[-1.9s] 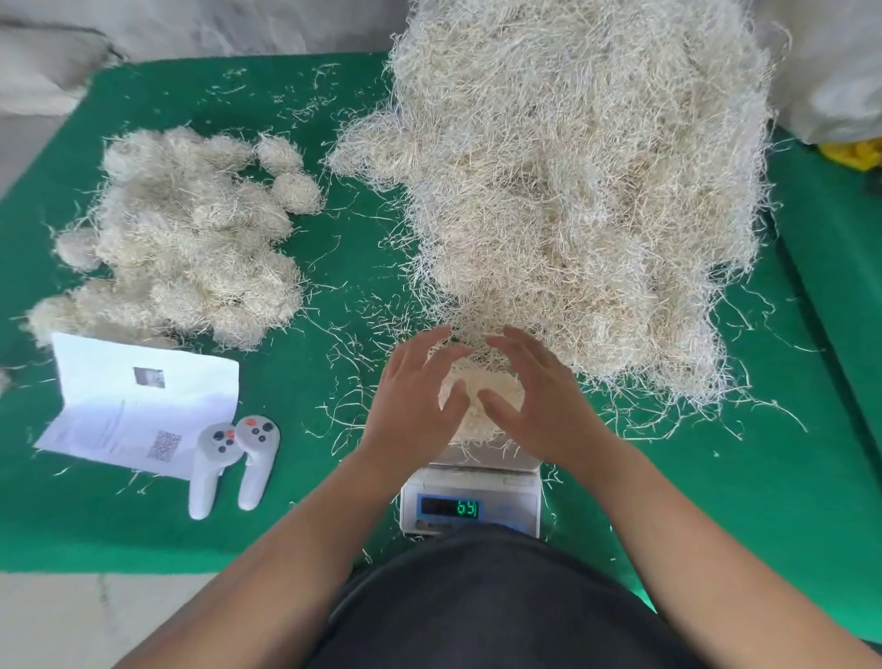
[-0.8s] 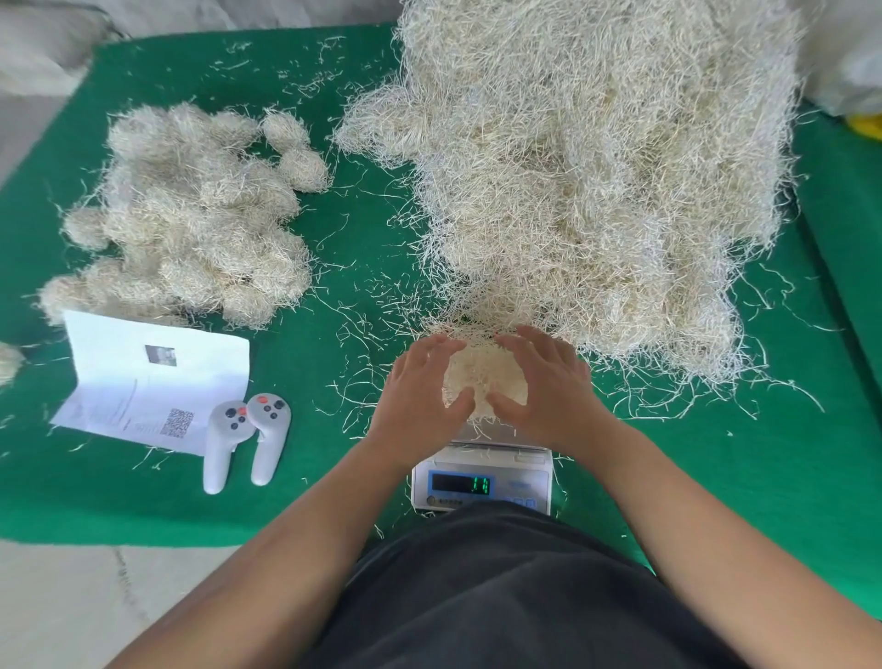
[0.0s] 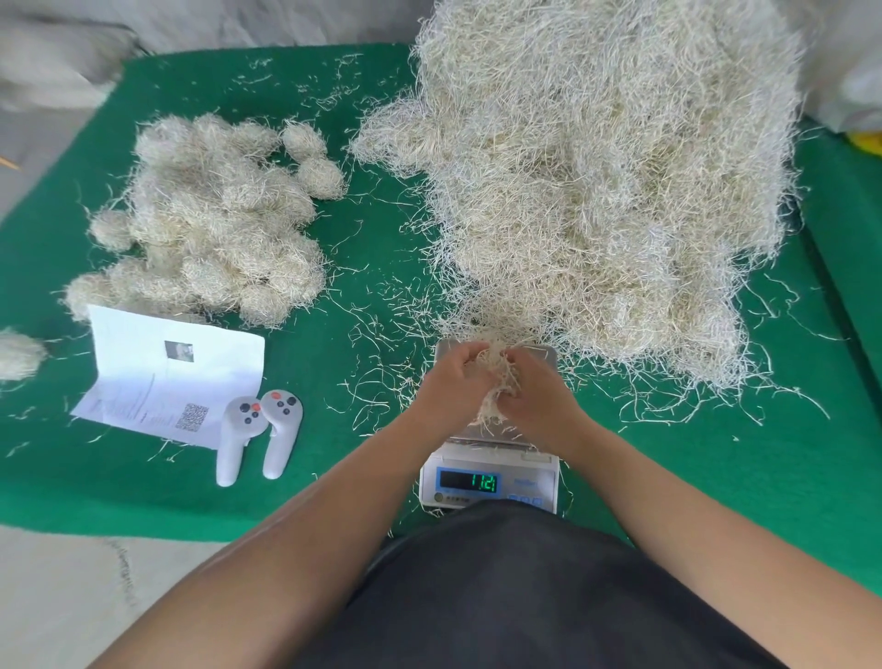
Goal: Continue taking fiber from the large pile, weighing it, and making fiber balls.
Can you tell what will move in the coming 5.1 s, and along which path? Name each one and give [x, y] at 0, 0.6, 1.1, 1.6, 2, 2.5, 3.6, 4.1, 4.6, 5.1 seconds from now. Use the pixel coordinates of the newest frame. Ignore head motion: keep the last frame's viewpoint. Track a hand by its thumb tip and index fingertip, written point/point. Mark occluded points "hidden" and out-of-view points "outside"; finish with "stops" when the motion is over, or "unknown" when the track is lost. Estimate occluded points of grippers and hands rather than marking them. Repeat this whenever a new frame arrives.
small tuft of pale fiber: hidden hidden [530, 264] [537, 255] [538, 212] [559, 239] [519, 212] [434, 220] [485, 308] [509, 283]
left hand: [491, 366]/[486, 344] [469, 334]/[477, 311] [539, 213]/[552, 247] [507, 230]/[519, 258] [561, 256]/[534, 219] [488, 228]/[500, 212] [526, 139]/[520, 169] [411, 149]/[416, 180] [520, 308]/[507, 285] [497, 278]/[483, 276]
right hand: [503, 400]/[496, 359] [582, 301]/[589, 261] [539, 257]/[533, 236] [565, 257]/[580, 190] [545, 228]/[550, 240] [609, 209]/[607, 187] [522, 273]/[533, 170] [560, 264]/[580, 284] [625, 227]/[608, 232] [512, 286]/[518, 236]

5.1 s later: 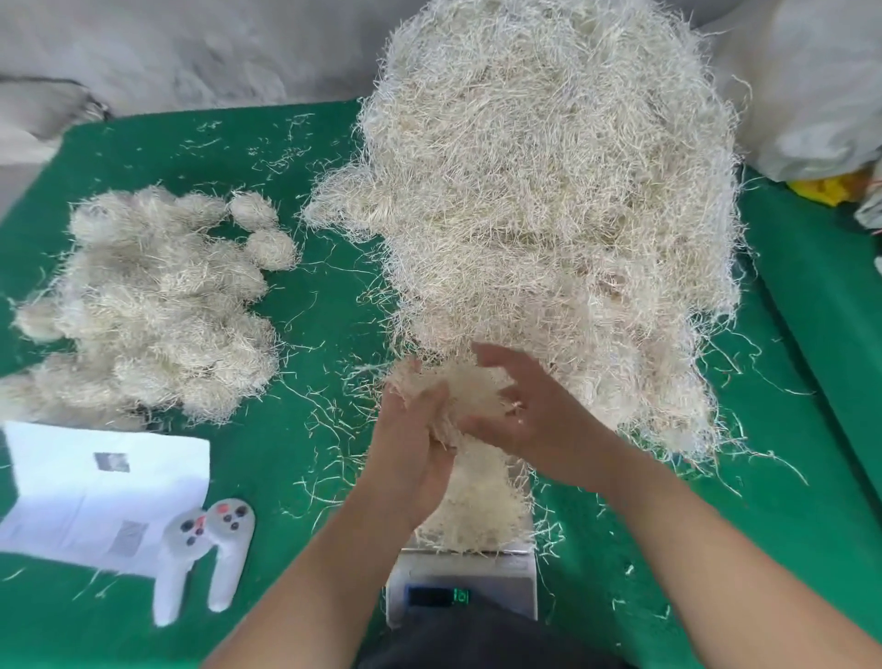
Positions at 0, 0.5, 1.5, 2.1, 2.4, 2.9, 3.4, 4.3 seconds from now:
clump of pale fiber: [473, 499] [473, 499] [456, 502] [460, 506] [462, 511] [462, 511] [467, 506] [447, 420]
left hand: [449, 388]/[437, 374] [398, 440]/[369, 425] [423, 425]/[422, 386] [434, 451]/[440, 417] [447, 445]/[448, 401] [440, 474]/[450, 440] [434, 469]/[445, 439] [404, 361]/[414, 353]
right hand: [460, 416]/[466, 350] [477, 459]/[477, 412] [489, 428]/[469, 405] [475, 487]/[469, 435] [459, 475]/[464, 396] [455, 519]/[452, 427] [479, 461]/[477, 406] [444, 386]/[454, 337]

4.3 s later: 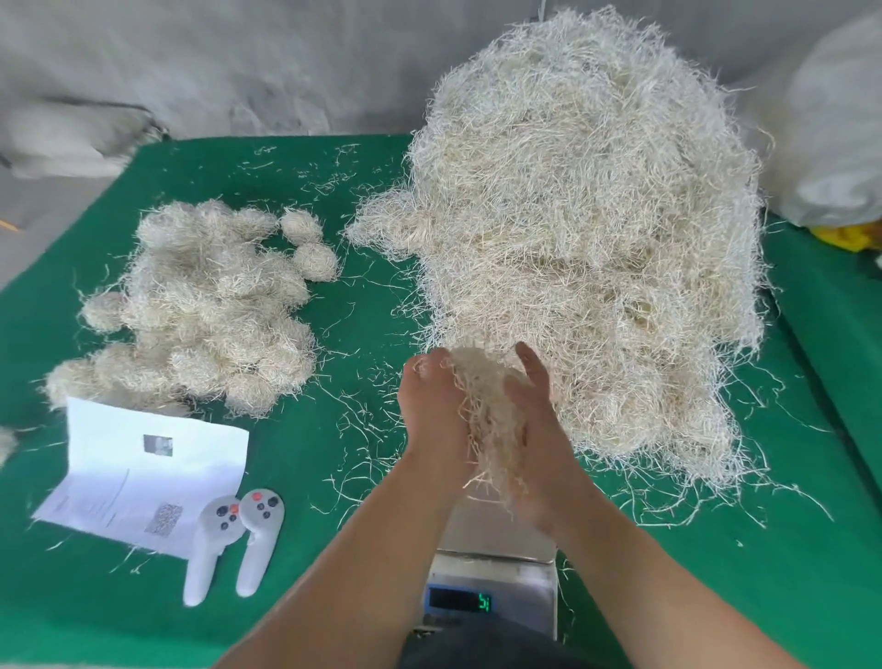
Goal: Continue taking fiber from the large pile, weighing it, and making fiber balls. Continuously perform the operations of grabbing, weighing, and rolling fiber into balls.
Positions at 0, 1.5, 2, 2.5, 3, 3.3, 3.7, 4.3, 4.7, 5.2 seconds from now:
clump of pale fiber: [488, 414] [545, 293] [529, 310] [522, 316] [532, 318] [549, 320] [511, 340] hidden hidden hidden
left hand: [448, 361]/[458, 353] [531, 309]/[562, 211] [538, 243]/[549, 250] [510, 226]/[544, 269] [547, 266]/[543, 236] [596, 300]/[560, 248] [518, 302]/[524, 326] [188, 275]/[190, 168] [392, 352]/[405, 326] [539, 410]/[544, 367]
right hand: [491, 378]/[500, 337] [530, 253]/[510, 268] [519, 247]/[492, 301] [527, 226]/[565, 172] [518, 274]/[513, 308] [536, 294]/[512, 286] [509, 288]/[473, 299] [464, 346]/[456, 332] [540, 355]/[537, 330] [587, 398]/[592, 407]

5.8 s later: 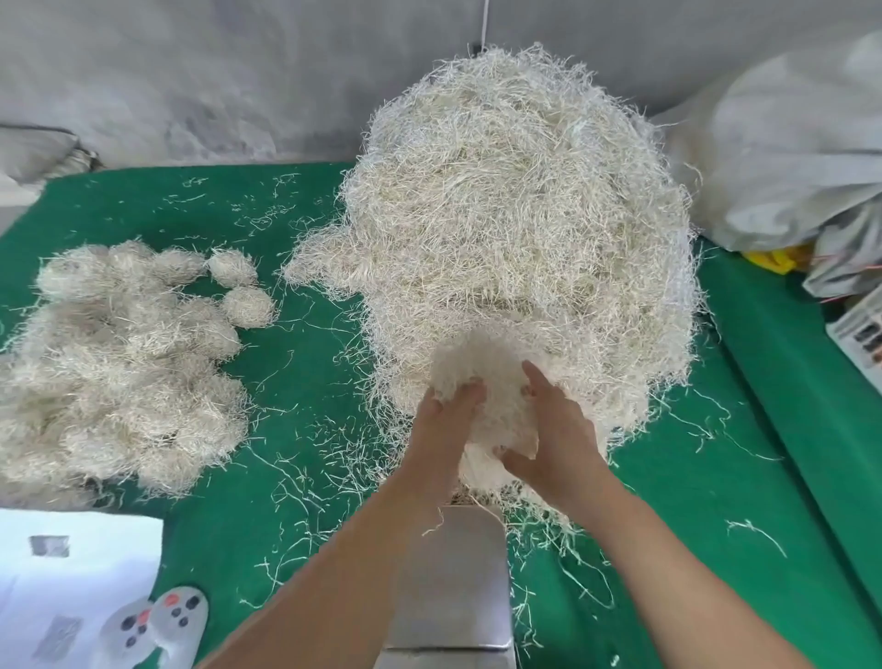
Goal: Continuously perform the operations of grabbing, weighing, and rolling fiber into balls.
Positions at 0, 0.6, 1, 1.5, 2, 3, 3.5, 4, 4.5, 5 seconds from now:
clump of pale fiber: [485, 386] [460, 361] [437, 346] [458, 382] [434, 355] [445, 418] [372, 358] [456, 385] [433, 391] [425, 401]
left hand: [486, 383]/[485, 379] [393, 339]/[401, 346] [325, 332]/[335, 323] [425, 305]/[441, 333] [405, 319]/[410, 341] [388, 438]/[394, 423] [360, 335]/[365, 344] [465, 431]/[452, 399] [434, 410]/[439, 396] [410, 393]/[432, 402]
right hand: [490, 455]/[528, 364] [538, 411]/[527, 388] [637, 399]/[642, 391] [484, 361]/[482, 340] [504, 389]/[499, 379] [578, 360]/[569, 358] [531, 400]/[550, 350] [476, 434]/[472, 449] [488, 442]/[481, 406] [548, 381]/[546, 371]

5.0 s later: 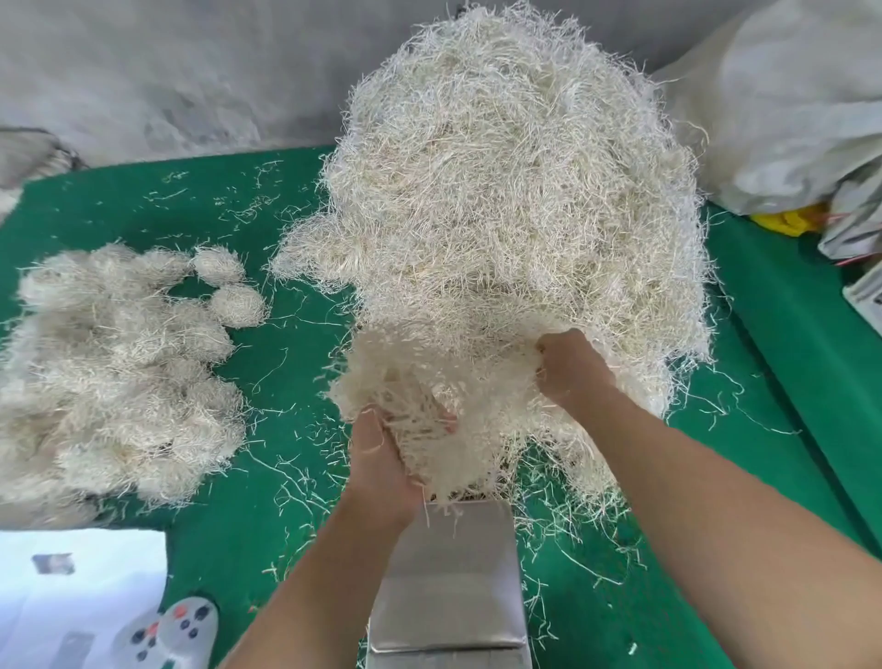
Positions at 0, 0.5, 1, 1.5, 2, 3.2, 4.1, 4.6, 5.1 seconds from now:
clump of pale fiber: [420, 400] [359, 405] [439, 430] [450, 560] [443, 592] [449, 570] stops
small tuft of pale fiber: hidden hidden hidden hidden hidden hidden [525, 434] [515, 412] [480, 393]
left hand: [403, 395]/[426, 405] [350, 387]/[359, 381] [446, 413]/[474, 412] [402, 513]/[433, 509] [384, 531]/[364, 502] [407, 575]/[414, 521] [424, 528]/[438, 501] [505, 419]/[509, 410] [430, 367]/[440, 378]
right hand: [550, 366]/[548, 356] [517, 360]/[544, 334] [463, 515]/[463, 357] [439, 568]/[410, 545] [509, 548]/[502, 520] [455, 605]/[449, 509] [533, 472]/[544, 444] [518, 400]/[520, 394] [527, 379]/[528, 388]

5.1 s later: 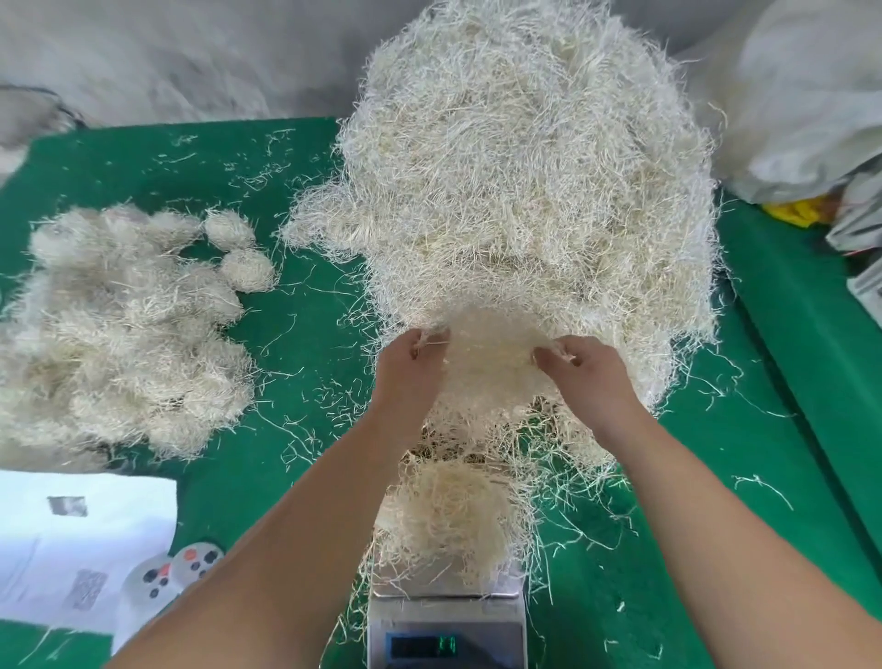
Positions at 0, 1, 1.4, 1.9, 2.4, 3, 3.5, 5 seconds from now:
small tuft of pale fiber: [489, 356] [437, 312] [390, 308] [467, 385] [456, 371] [473, 394] hidden hidden
left hand: [443, 328]/[452, 339] [477, 331]/[498, 326] [377, 255]/[392, 272] [372, 359]/[394, 387] [458, 420]/[430, 398] [433, 435]/[433, 402] [380, 478]/[376, 431] [455, 477]/[451, 451]
right hand: [536, 345]/[536, 355] [480, 337]/[502, 266] [497, 362]/[491, 366] [580, 324]/[568, 319] [550, 280]/[550, 245] [538, 381]/[515, 374] [532, 483]/[534, 411] [463, 527]/[441, 473]

